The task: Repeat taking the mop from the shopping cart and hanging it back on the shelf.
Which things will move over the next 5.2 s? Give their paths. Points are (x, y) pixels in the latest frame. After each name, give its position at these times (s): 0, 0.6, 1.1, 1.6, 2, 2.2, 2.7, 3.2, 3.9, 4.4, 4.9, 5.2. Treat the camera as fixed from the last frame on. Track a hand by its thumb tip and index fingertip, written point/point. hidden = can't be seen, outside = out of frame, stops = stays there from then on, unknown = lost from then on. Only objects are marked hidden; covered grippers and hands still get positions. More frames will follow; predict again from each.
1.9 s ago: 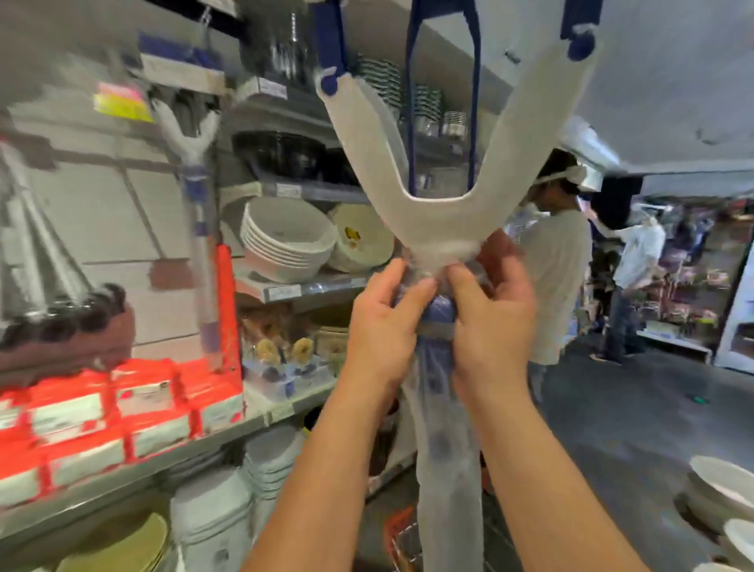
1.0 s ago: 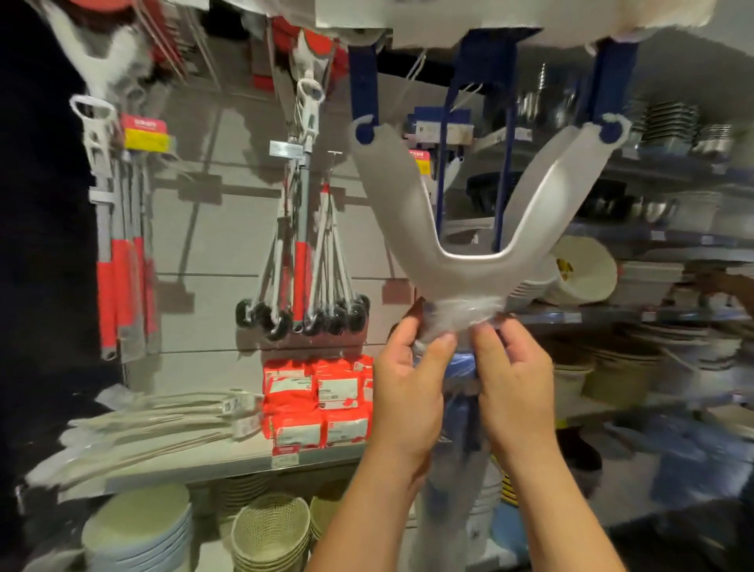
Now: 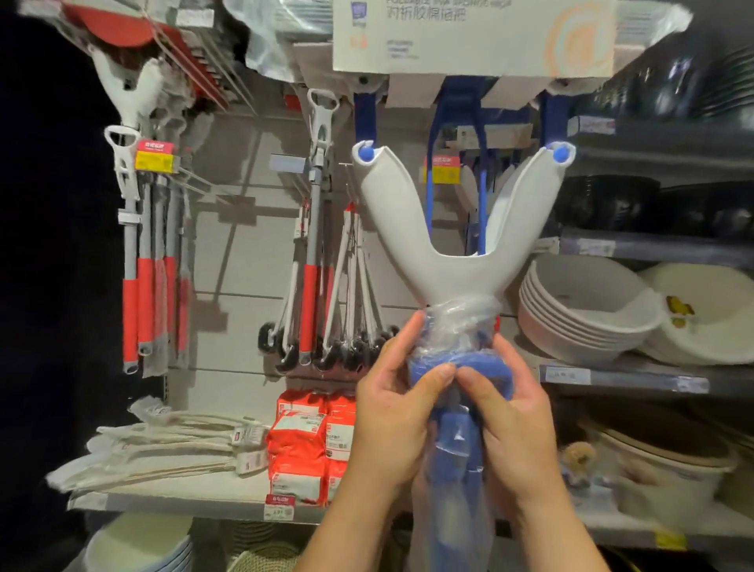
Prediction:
blue and white sponge mop: (457, 363) (452, 315) (429, 282) (481, 262) (514, 249) (519, 233) (521, 202) (511, 214) (485, 214) (486, 224) (486, 227) (482, 237)
left hand: (461, 367)/(431, 311) (440, 321)/(438, 300) (427, 285)/(423, 268) (476, 265)/(473, 251) (507, 252)/(505, 241) (513, 233)/(511, 223) (517, 198)/(513, 192) (506, 213)/(504, 206) (483, 213)/(480, 207) (481, 223)/(481, 219) (474, 242)/(470, 231) (465, 268)/(463, 264)
right hand: (444, 369)/(468, 327) (450, 313)/(461, 298) (432, 284)/(441, 265) (481, 263)/(488, 249) (513, 252)/(511, 239) (520, 231)/(516, 223) (523, 198)/(517, 194) (511, 214)/(508, 206) (487, 213)/(482, 208) (487, 221)/(485, 216) (492, 234)/(494, 231) (485, 269)/(488, 273)

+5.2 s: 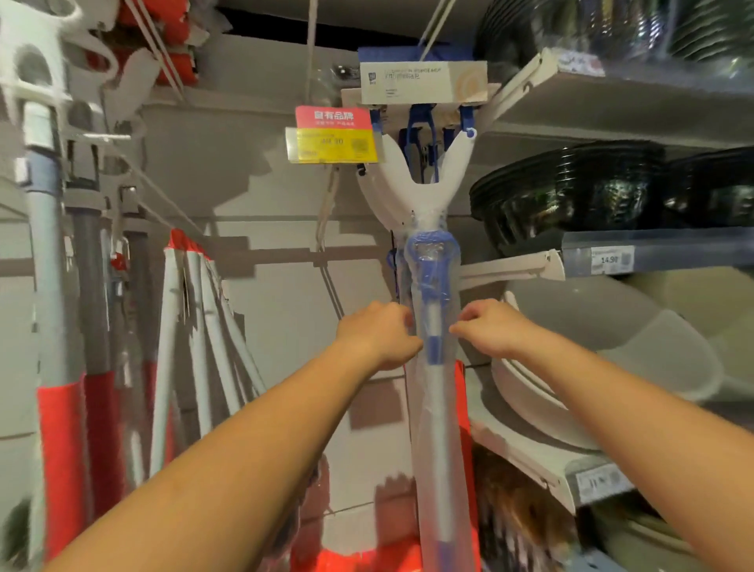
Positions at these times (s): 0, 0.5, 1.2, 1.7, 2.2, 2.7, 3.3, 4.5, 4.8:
left hand: (417, 335)/(409, 324) (521, 447)/(498, 440) unknown
right hand: (452, 328)/(457, 334) (610, 452)/(616, 450) unknown

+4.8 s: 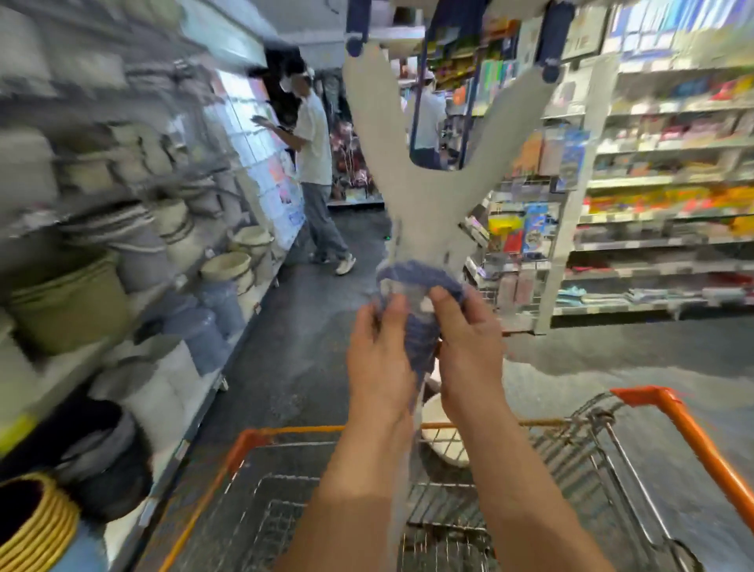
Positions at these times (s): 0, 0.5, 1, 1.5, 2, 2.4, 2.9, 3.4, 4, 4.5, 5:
blue and white sponge mop: (418, 295) outside hidden hidden hidden hidden hidden hidden hidden hidden hidden
left hand: (398, 297)/(410, 305) outside unknown
right hand: (430, 293)/(427, 289) outside unknown

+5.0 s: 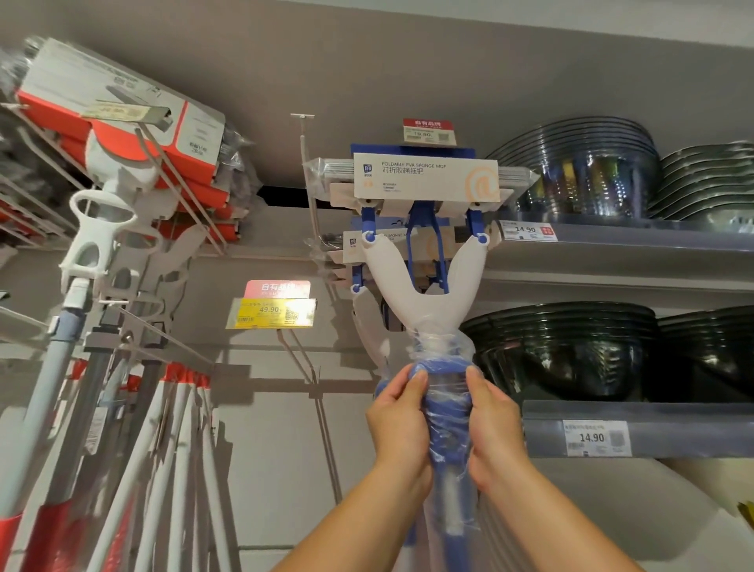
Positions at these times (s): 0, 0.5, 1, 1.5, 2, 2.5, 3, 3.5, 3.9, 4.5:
blue and white sponge mop: (444, 380) (432, 366) (419, 384) (430, 383) (442, 376) (426, 382) (446, 383) (445, 386) (439, 370) (403, 394)
left hand: (425, 377)/(433, 366) (409, 362)/(418, 354) (397, 381)/(405, 371) (390, 351)/(393, 347) (392, 255)/(384, 240) (385, 275)/(375, 259) (398, 269)/(390, 256) (399, 274)/(395, 261) (398, 260)/(394, 250) (370, 296)/(366, 286)
right hand: (464, 368)/(444, 371) (452, 358)/(433, 362) (436, 356)/(422, 365) (455, 272)/(456, 273) (465, 262)/(457, 268) (452, 280)/(449, 278) (472, 275)/(465, 277) (474, 274)/(465, 280) (469, 266)/(462, 272) (432, 301)/(427, 303)

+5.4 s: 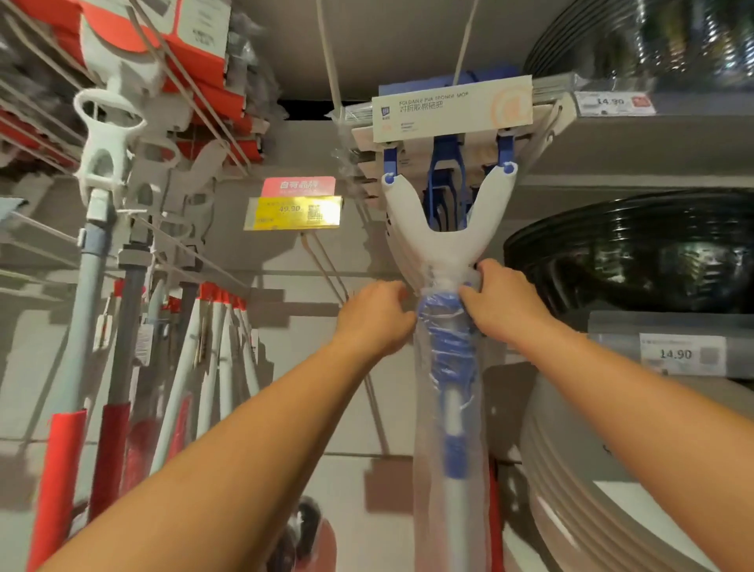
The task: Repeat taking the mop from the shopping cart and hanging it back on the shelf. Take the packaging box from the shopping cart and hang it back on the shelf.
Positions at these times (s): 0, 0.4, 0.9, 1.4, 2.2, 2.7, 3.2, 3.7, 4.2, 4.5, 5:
blue and white sponge mop: (445, 316) (456, 329) (456, 329) (456, 329) (456, 329) (456, 329) hidden hidden hidden hidden hidden
left hand: (413, 307)/(407, 295) (401, 391)/(395, 379) outside unknown
right hand: (461, 281)/(472, 275) (463, 376)/(482, 390) outside unknown

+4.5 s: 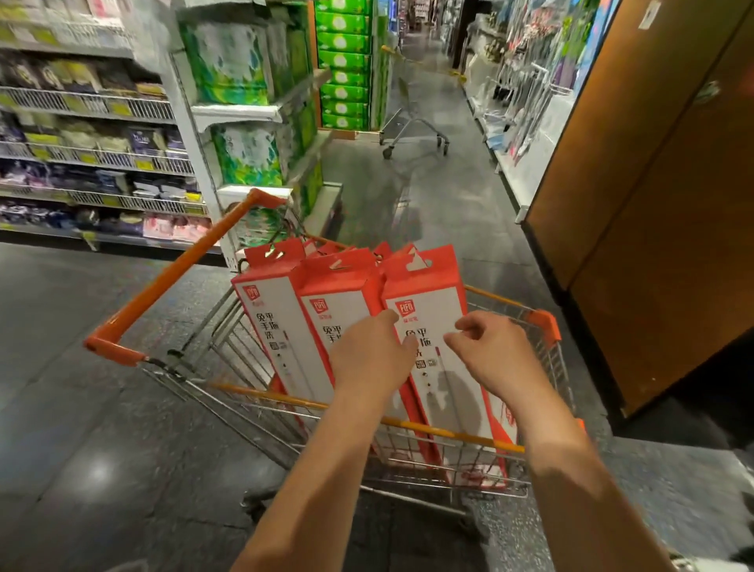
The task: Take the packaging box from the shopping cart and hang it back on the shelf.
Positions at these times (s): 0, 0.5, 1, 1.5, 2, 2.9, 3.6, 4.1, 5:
red and white FIFO mop box: (442, 372) (442, 372) (449, 360) (460, 330) (503, 261) outside hidden hidden hidden
left hand: (413, 326)/(397, 309) (431, 306)/(402, 284) (431, 303)/(382, 284) (433, 271)/(420, 250) (509, 201)/(494, 164) unknown
right hand: (446, 332)/(450, 321) (451, 308)/(455, 272) (437, 318)/(444, 280) (463, 282)/(474, 247) (559, 165)/(614, 82) unknown

